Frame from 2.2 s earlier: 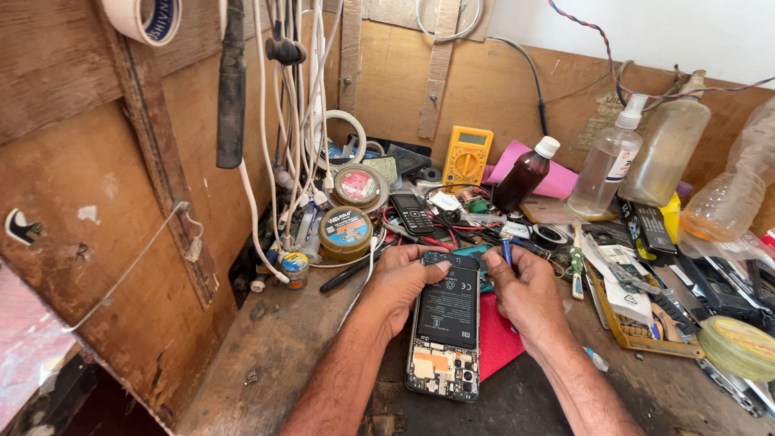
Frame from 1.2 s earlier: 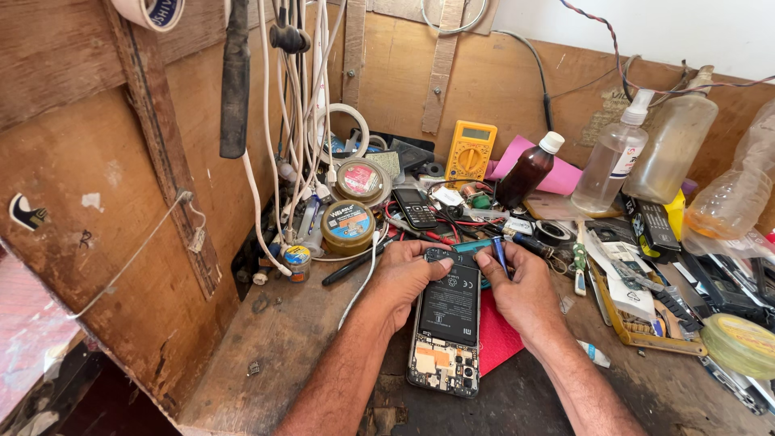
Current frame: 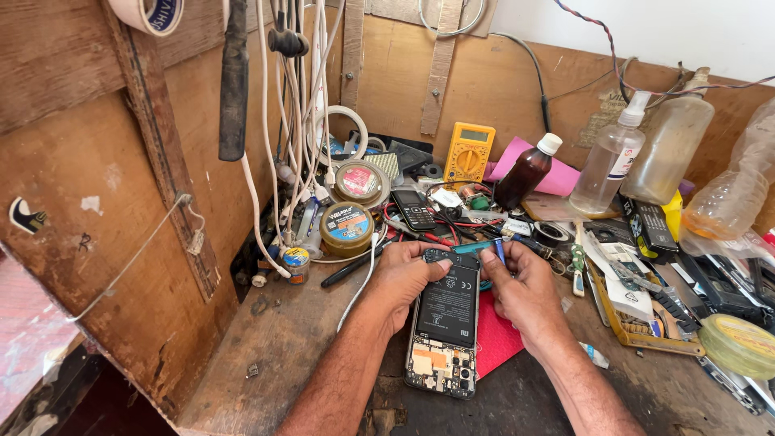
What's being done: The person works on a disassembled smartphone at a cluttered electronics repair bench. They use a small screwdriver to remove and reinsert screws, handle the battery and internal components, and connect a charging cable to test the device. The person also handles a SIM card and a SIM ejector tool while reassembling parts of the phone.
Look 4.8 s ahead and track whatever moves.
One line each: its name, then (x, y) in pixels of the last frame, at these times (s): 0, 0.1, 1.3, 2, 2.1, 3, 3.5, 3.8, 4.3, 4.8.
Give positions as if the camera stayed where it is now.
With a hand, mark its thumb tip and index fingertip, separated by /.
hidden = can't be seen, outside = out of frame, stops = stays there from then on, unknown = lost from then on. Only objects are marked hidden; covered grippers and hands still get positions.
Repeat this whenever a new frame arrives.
small blue screwdriver: (500, 252) (496, 253) (525, 248) (521, 252) (522, 250) (520, 250) (507, 237) (509, 236) (505, 232) (506, 230)
right hand: (486, 255)/(480, 261) (479, 254)/(477, 263) (526, 244)/(548, 218) (522, 248)/(542, 225) (523, 249)/(543, 226) (503, 244)/(519, 235) (492, 245)/(503, 229) (491, 244)/(502, 225) (487, 240)/(509, 227) (487, 237)/(499, 219)

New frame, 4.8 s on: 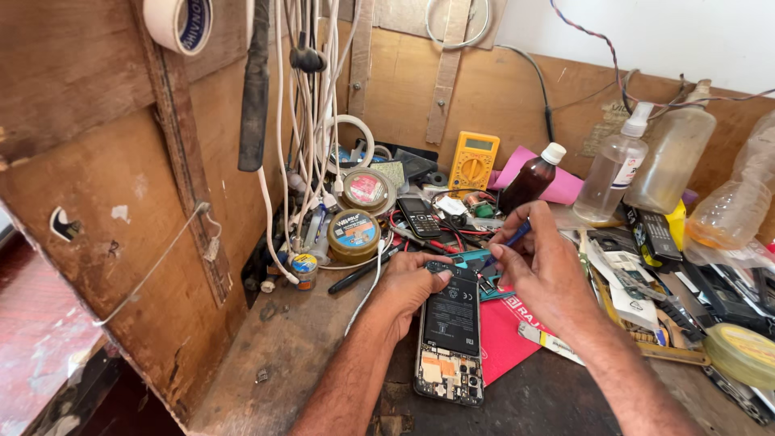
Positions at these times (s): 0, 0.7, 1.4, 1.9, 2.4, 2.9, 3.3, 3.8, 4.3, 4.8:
opened smartphone with exposed battery: (452, 331) (449, 332) (448, 333) (445, 333) (451, 333) (453, 332) (456, 329) (454, 327) (453, 304) (446, 255)
small blue screwdriver: (512, 240) (516, 243) (513, 247) (509, 244) (524, 247) (601, 270) (608, 275) (584, 290) (562, 276) (562, 276)
left hand: (447, 276)/(450, 264) (447, 276)/(452, 264) (446, 276)/(450, 265) (448, 278)/(454, 266) (449, 279)/(455, 266) (454, 284)/(458, 259) (460, 285)/(461, 258) (454, 280)/(456, 254) (441, 259)/(439, 236) (412, 228)/(403, 211)
right hand: (494, 247)/(505, 230) (498, 252)/(511, 235) (493, 249)/(514, 234) (493, 251)/(509, 236) (496, 245)/(523, 240) (586, 269)/(602, 266) (584, 277)/(592, 273) (563, 289)/(572, 285) (559, 291)/(566, 288) (557, 271)/(525, 274)

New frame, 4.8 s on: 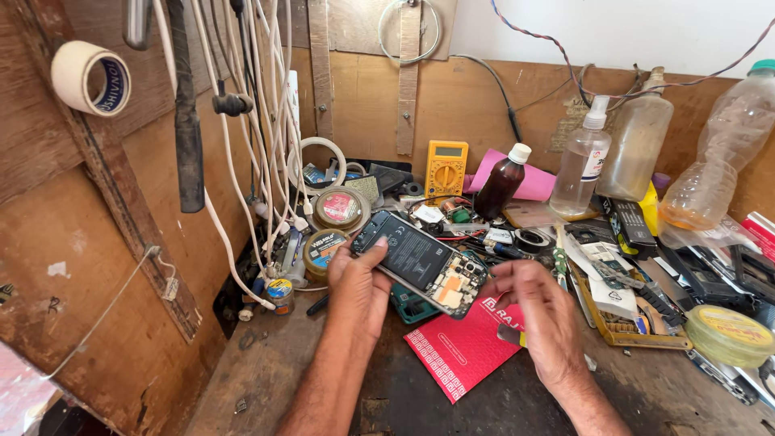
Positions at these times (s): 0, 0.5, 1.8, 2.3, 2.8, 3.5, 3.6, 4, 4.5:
opened smartphone with exposed battery: (419, 263) (446, 270) (417, 227) (424, 235) (454, 263) (492, 332) (490, 334) (498, 339) (492, 341)
white and yellow glue tube: (515, 337) (515, 337) (515, 337) (515, 337) (535, 340) (568, 331) (570, 337) (561, 339) (568, 345)
left hand: (383, 240)/(374, 224) (407, 251)/(393, 218) (396, 244)/(397, 229) (393, 241)/(406, 231) (422, 255)/(431, 247) (463, 318)/(440, 314) (467, 329)/(439, 316) (491, 372)/(445, 314) (480, 379)/(437, 321)
right hand: (521, 268)/(495, 273) (501, 284)/(507, 260) (522, 274)/(515, 281) (518, 272)/(516, 277) (525, 345)/(535, 328) (556, 324)/(567, 326) (552, 325)/(566, 323) (510, 356)/(538, 313) (516, 353)/(547, 313)

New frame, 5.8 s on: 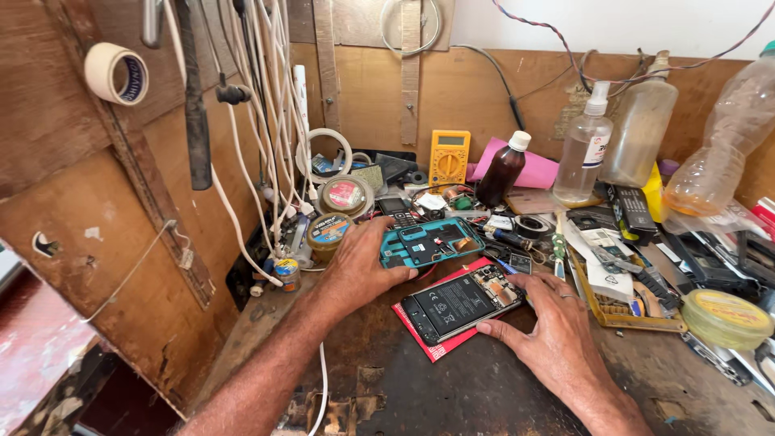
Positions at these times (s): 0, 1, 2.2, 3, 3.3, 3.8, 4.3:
left hand: (410, 275)/(388, 220) (394, 260)/(391, 241) (421, 260)/(400, 231) (409, 268)/(422, 224) (399, 265)/(428, 234) (400, 262)/(424, 229) (410, 253)/(413, 230)
right hand: (478, 327)/(514, 272) (474, 320)/(504, 280) stops

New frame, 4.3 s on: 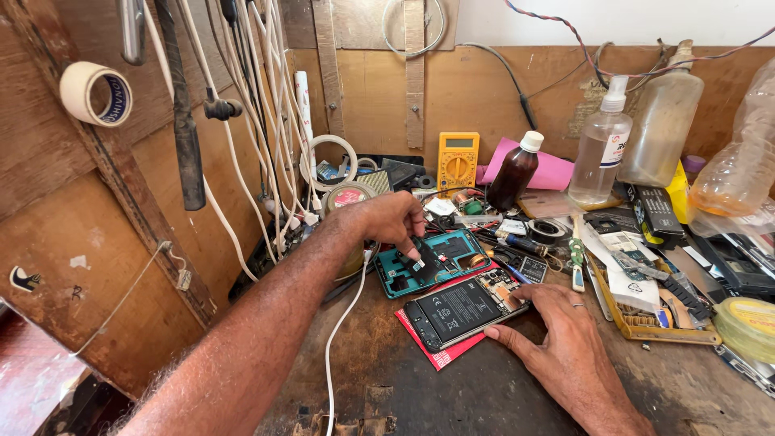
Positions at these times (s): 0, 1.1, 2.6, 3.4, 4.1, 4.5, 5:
small blue screwdriver: (515, 272) (539, 291) hidden hidden hidden hidden hidden
black inner cover plate with blue patches: (425, 262) (448, 227) (573, 329) stops
white and yellow glue tube: hidden (567, 312) (584, 296) stops
left hand: (413, 261)/(416, 237) (431, 215)/(425, 209) (556, 292)/(547, 279) (414, 230)/(407, 227) (456, 257)/(439, 251) (448, 251)/(435, 249) (458, 244)/(446, 248)
right hand: (484, 330)/(515, 292) (549, 314)/(566, 307) (619, 280)/(630, 281) (612, 283)/(621, 286) (605, 285)/(614, 286) (605, 285)/(614, 286) (613, 284)/(622, 282)

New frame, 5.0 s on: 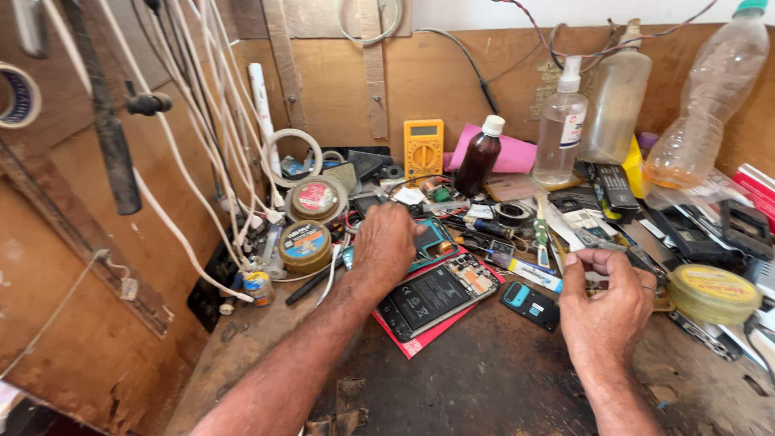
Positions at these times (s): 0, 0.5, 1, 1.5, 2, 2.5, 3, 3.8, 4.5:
left hand: (422, 232)/(411, 237) (540, 296)/(530, 291) (538, 292)/(525, 284) (561, 304)/(547, 296) (535, 246)/(531, 261) (524, 256)/(504, 252) (519, 259)/(502, 249) (494, 277)/(491, 261) (385, 257)/(378, 226)
right hand: (571, 260)/(580, 258) (583, 257)/(593, 253) (587, 257)/(598, 254) (655, 256)/(667, 260) (572, 256)/(577, 258) (539, 266)/(541, 262) (530, 272)/(530, 265) (522, 276)/(525, 269) (487, 314)/(496, 309)

